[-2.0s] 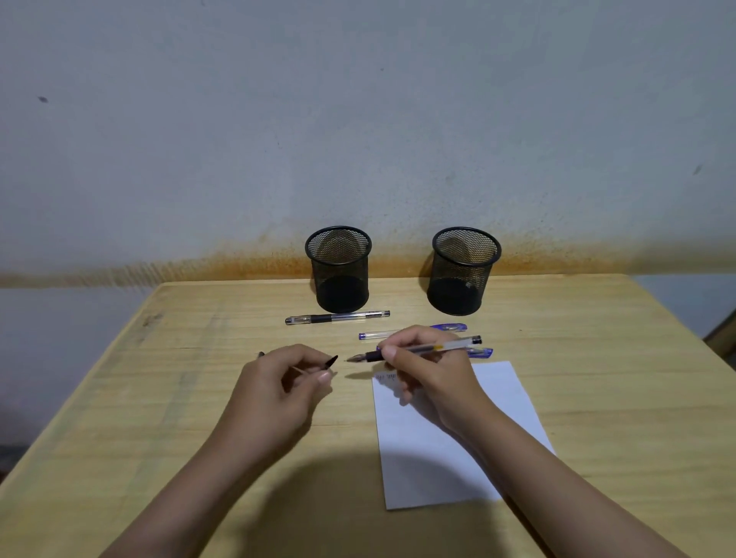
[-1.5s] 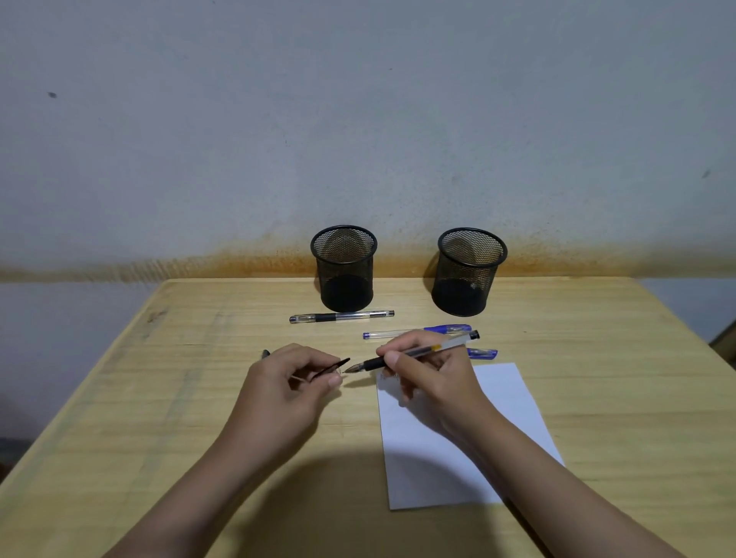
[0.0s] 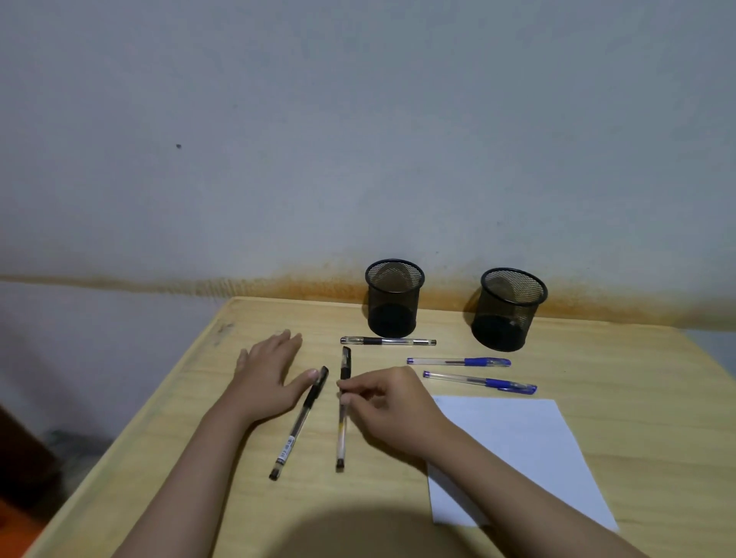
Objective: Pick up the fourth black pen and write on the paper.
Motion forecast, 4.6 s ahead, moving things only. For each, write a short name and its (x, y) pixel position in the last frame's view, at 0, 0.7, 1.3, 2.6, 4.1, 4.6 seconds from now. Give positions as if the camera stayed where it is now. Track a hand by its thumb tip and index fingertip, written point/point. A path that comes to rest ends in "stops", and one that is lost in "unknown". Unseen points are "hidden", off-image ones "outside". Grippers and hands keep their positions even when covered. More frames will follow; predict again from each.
black gel pen: (343, 410) (326, 419) stops
black gel pen: (389, 341) (389, 341) (388, 349) (493, 380) (509, 372) (503, 378)
clear pen cap with black clip: (346, 358) (337, 374) stops
clear pen cap with black clip: (353, 339) (353, 339) (352, 346) (457, 431) (398, 392) (398, 392)
left hand: (318, 369)/(302, 330) (314, 360)/(295, 326) (305, 355)/(295, 327) (456, 441)/(454, 443) (469, 470)/(458, 449) (465, 485)/(456, 448)
right hand: (344, 390)/(337, 376) (355, 379)/(344, 367) (380, 345)/(379, 339) (503, 349)/(507, 372) (463, 367)/(480, 381) (464, 380)/(480, 388)

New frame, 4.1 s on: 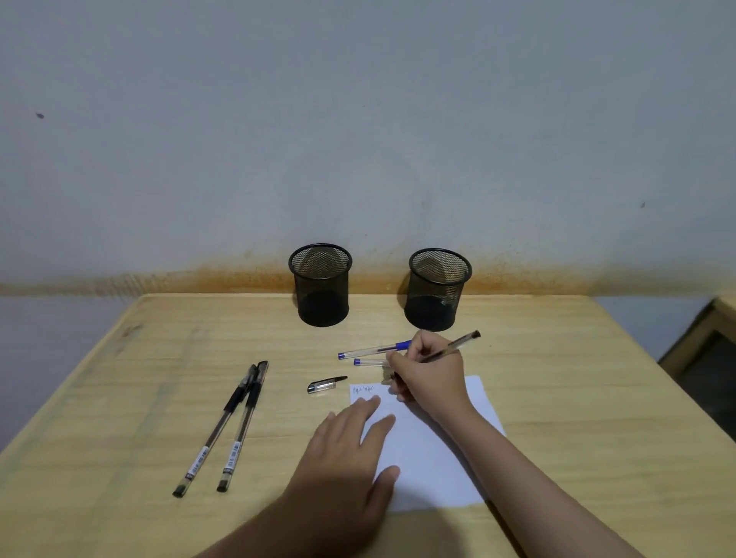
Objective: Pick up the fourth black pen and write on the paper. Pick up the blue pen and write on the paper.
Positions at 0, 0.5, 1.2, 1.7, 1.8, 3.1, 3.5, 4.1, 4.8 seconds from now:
black gel pen: (436, 353) (430, 359) (430, 361) (432, 361) (432, 361) (427, 361) (411, 370) (376, 372) (348, 388)
clear pen cap with black clip: (325, 384) (325, 384) (325, 384) (325, 384) (325, 384) (333, 374) (337, 382) (320, 380) (306, 361)
left hand: (394, 456)/(388, 435) (392, 471)/(386, 434) (391, 470)/(386, 428) (389, 470)/(386, 426) (390, 471)/(387, 427) (331, 382)/(335, 376) (333, 388)/(341, 379) (315, 384)/(328, 380) (232, 343)/(213, 310)
right hand: (392, 352)/(407, 365) (394, 365)/(408, 372) (395, 362)/(408, 370) (399, 361)/(412, 369) (398, 361)/(412, 370) (385, 351)/(399, 359) (375, 349)/(384, 372) (356, 380)/(355, 370) (332, 391)/(319, 372)

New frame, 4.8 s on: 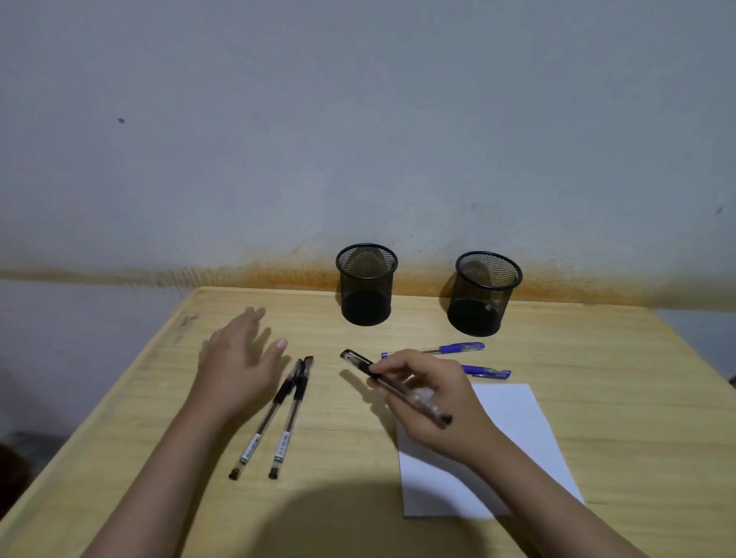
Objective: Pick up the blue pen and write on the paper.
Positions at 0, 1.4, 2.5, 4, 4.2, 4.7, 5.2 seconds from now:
black gel pen: (396, 388) (323, 418) stops
blue gel pen: (460, 369) (451, 344) (483, 356) (508, 375) (500, 359) (490, 368) (489, 366)
clear pen cap with black clip: (353, 358) (336, 367) stops
clear pen cap with blue clip: (497, 374) hidden (430, 388) (368, 397) stops
left hand: (282, 336)/(264, 304) (275, 347)/(256, 321) (442, 384)/(442, 395) (496, 494)/(482, 416) (499, 505)/(485, 418) (488, 487)/(451, 431) (482, 487)/(441, 434)
right hand: (380, 390)/(368, 370) (465, 366)/(455, 341) (468, 342)/(467, 354) (467, 357)/(473, 368) (457, 343)/(462, 359) (446, 363)/(464, 375) (449, 367)/(465, 376)

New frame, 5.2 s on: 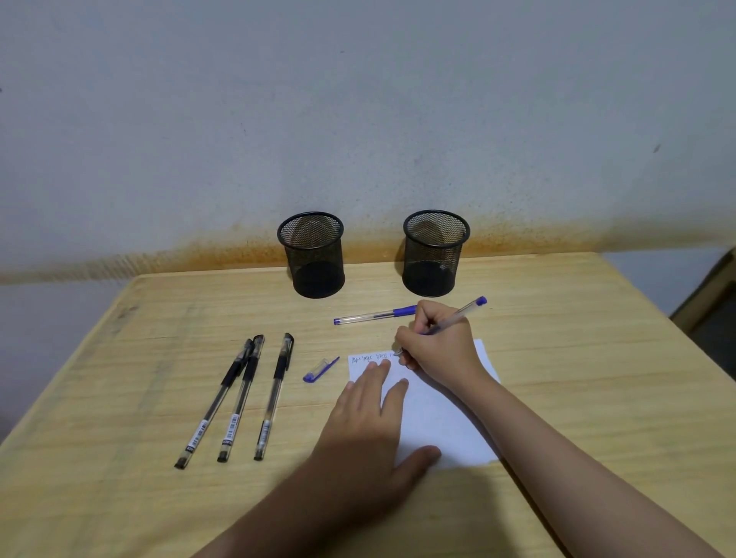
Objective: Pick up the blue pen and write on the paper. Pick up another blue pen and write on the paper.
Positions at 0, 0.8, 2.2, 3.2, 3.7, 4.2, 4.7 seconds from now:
blue gel pen: (440, 326) (444, 324) (421, 346) (414, 344) (523, 361) (522, 390) (500, 370)
clear pen cap with blue clip: (321, 369) (321, 369) (334, 352) (350, 360) (487, 321) (525, 341) hidden
left hand: (434, 442)/(397, 397) (437, 440)/(399, 396) (341, 355)/(340, 347) (365, 360)/(370, 354) (413, 425)/(394, 358) (415, 430)/(397, 359) (412, 424)/(397, 359)
right hand: (402, 331)/(416, 338) (407, 331)/(420, 338) (389, 340)/(383, 339) (379, 346)/(379, 352) (514, 366)/(493, 351) (519, 380)/(498, 373) (427, 315)/(421, 308)

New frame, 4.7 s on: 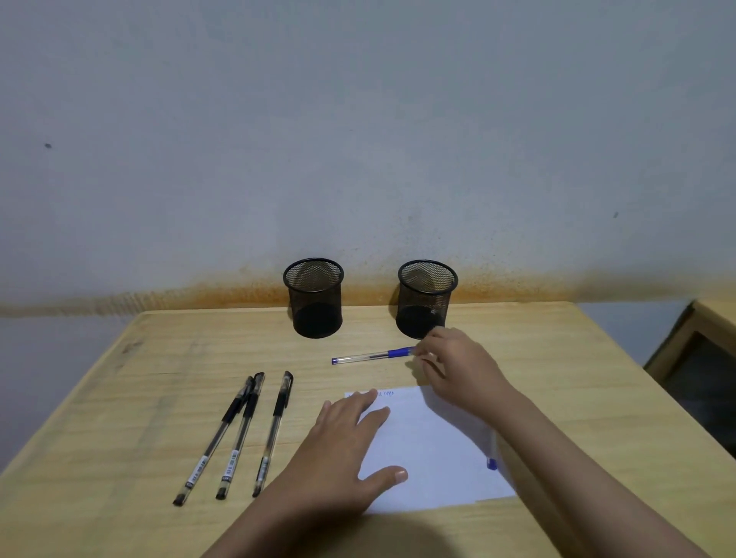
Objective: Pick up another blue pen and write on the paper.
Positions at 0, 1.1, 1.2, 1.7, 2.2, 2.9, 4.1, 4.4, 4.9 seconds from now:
blue gel pen: (382, 354) (399, 358) (400, 359) (503, 303) (450, 366) (454, 362) (445, 366) (449, 366) (453, 365)
clear pen cap with blue clip: hidden (360, 394) (362, 395) (350, 397) (339, 401) (326, 406) stops
left hand: (405, 462)/(391, 398) (368, 397)/(369, 379) (370, 399)/(374, 387) (350, 396)/(354, 386) (348, 416)/(349, 382) (406, 480)/(390, 429) stops
right hand: (419, 356)/(414, 350) (380, 370)/(373, 366) (386, 364)/(377, 369) (469, 307)/(468, 314) (407, 357)/(418, 369) (415, 359)/(427, 370) (414, 367)/(425, 375) (415, 368)/(427, 376) (421, 368)/(431, 376)

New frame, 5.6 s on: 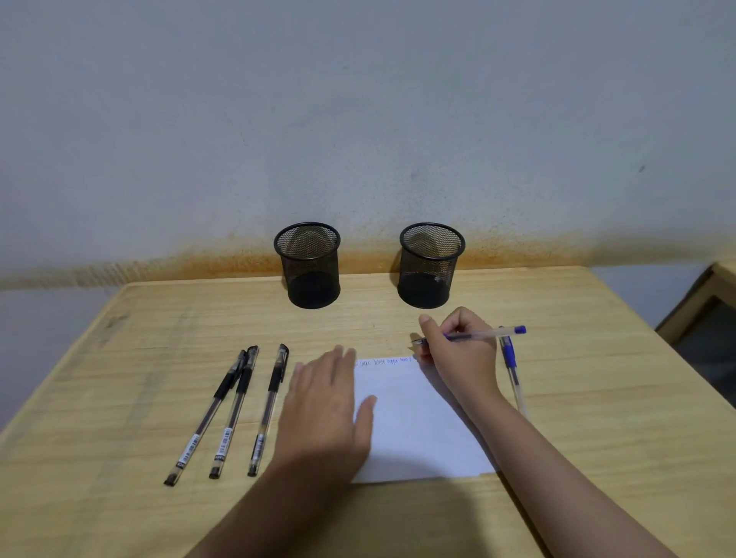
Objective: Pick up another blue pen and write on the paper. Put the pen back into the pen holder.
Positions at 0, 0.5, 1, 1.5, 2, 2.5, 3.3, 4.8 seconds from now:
black gel pen: (233, 412) (233, 412) (233, 412) (233, 412) (233, 412) (233, 412) (241, 407) (289, 188)
black gel pen: (268, 410) (268, 410) (268, 410) (268, 410) (268, 410) (266, 408) (264, 406) (293, 189)
black gel pen: (207, 418) (207, 418) (207, 418) (207, 418) (207, 418) (207, 418) (223, 407) (285, 192)
blue gel pen: (514, 380) (514, 380) (514, 380) (514, 380) (514, 380) (514, 380) (514, 380) (475, 177)
blue gel pen: (469, 336) (432, 336) (420, 340) (423, 339) (399, 352) (410, 357) (527, 384) (472, 192)
clear pen cap with blue clip: (506, 342) (506, 342) (506, 342) (506, 342) (506, 342) (506, 342) (506, 342) (493, 136)
clear pen cap with blue clip: (327, 377) (333, 369) (334, 358) (346, 364) (341, 372) (344, 352) (517, 342) (495, 153)
left hand: (373, 388)/(354, 341) (338, 368)/(340, 365) (328, 364)/(333, 355) (341, 371)/(346, 358) (339, 376)/(349, 371) (341, 356)/(348, 340) (288, 372)/(235, 376) (288, 162)/(286, 158)
right hand: (424, 317)/(437, 337) (398, 330)/(398, 344) (395, 336)/(386, 342) (396, 334)/(386, 340) (375, 357)/(366, 359) (378, 365)/(376, 353) (518, 357)/(515, 347) (469, 167)/(474, 164)

